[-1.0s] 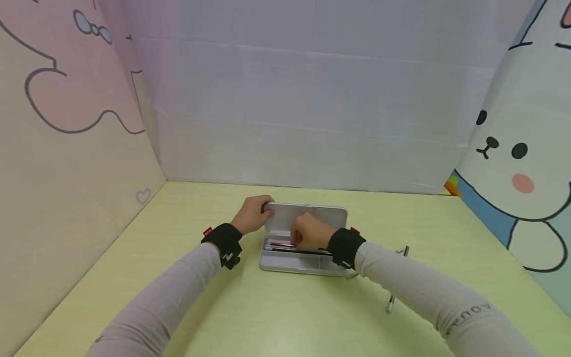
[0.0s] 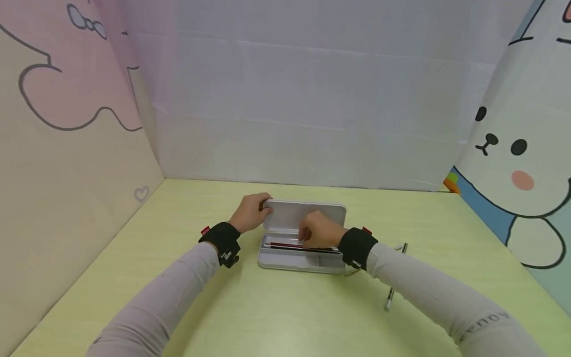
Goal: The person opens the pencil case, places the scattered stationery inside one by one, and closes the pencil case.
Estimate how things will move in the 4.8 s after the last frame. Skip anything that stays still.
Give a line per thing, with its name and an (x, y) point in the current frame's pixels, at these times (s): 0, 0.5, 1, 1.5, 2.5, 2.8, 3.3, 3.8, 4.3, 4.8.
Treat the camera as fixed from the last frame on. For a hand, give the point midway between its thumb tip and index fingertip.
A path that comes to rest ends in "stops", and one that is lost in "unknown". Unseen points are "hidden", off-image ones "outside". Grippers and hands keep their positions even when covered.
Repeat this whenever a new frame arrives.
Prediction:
yellow pencil: (356, 271) (356, 271) (356, 271) (372, 264) (375, 263) (370, 255) (355, 248) (339, 243) (323, 239) (307, 239)
right hand: (301, 244) (326, 237) (356, 240) (368, 261) (372, 261) (366, 255) (353, 248) (335, 240) (320, 237) (305, 238)

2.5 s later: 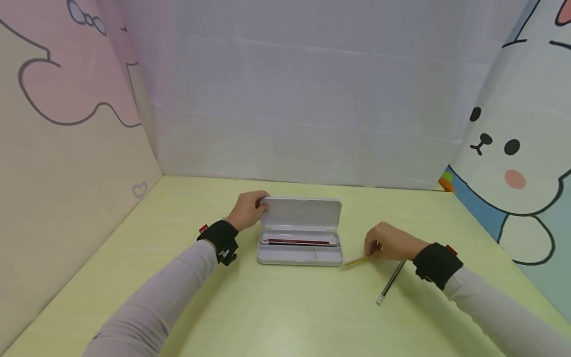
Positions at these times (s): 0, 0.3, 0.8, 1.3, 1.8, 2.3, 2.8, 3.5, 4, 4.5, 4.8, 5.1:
yellow pencil: (370, 258) (365, 250) (351, 244) (335, 238) (320, 234) (304, 235) (299, 237) stops
right hand: (368, 258) (362, 251) (349, 245) (332, 237) (318, 234) (302, 234) (296, 236) (300, 238) (308, 239) (323, 243) (342, 249) (360, 257)

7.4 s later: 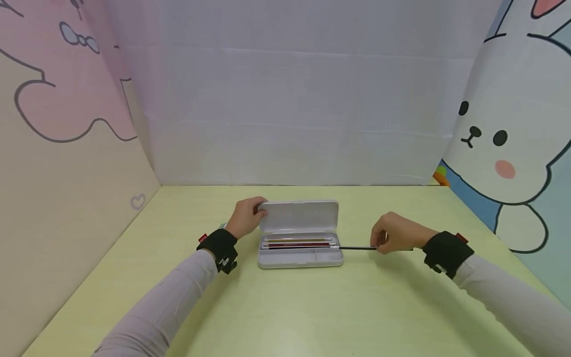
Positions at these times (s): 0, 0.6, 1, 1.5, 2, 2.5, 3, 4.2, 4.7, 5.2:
black pencil with white eraser tip: (371, 248) (343, 237) (331, 234) (319, 235) (310, 239) (302, 239) stops
right hand: (375, 249) (347, 238) (336, 235) (323, 235) (316, 239) (307, 238) (304, 239) (333, 234) (336, 213) (327, 212)

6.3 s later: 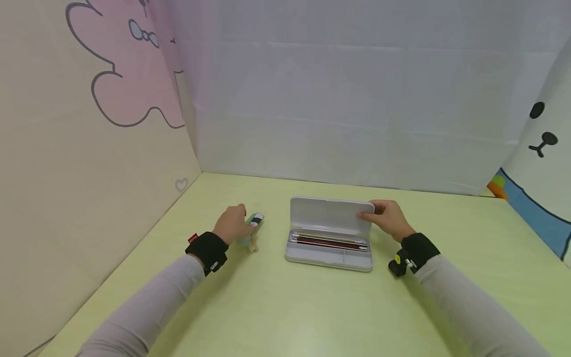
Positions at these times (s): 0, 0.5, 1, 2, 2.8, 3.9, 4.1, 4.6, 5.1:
long panda-print eraser: (252, 226) (255, 223) (263, 222) (310, 236) (315, 249) (318, 256) stops
left hand: (249, 224) (250, 231) (257, 228) (304, 238) (310, 250) (286, 230) (272, 221) (251, 214) (254, 218)

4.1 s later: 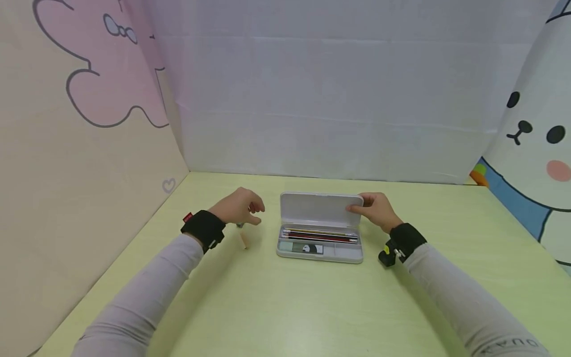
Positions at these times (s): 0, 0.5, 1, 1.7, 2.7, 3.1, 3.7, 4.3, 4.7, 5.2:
small green eraser: (240, 224) (240, 224) (244, 219) (250, 216) (316, 233) (333, 237) (351, 245) (350, 248) (345, 249) (345, 249)
left hand: (261, 218) (240, 212) (243, 217) (248, 219) (314, 235) (334, 240) (350, 247) (349, 251) (342, 246) (301, 236)

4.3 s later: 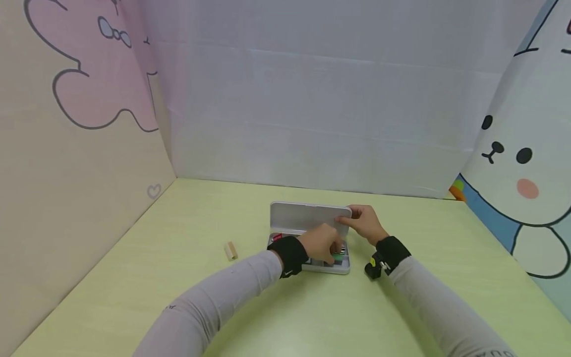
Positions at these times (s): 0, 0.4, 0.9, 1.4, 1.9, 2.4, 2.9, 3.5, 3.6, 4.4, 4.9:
small beige eraser: (231, 251) (231, 251) (231, 251) (231, 251) (231, 251) (234, 248) (258, 248) (266, 250) (266, 249) (266, 263) (265, 264)
left hand: (336, 259) (330, 254) (290, 244) (241, 247) (233, 249) (233, 253) (261, 251) (269, 255) (269, 256) (265, 262) (267, 265)

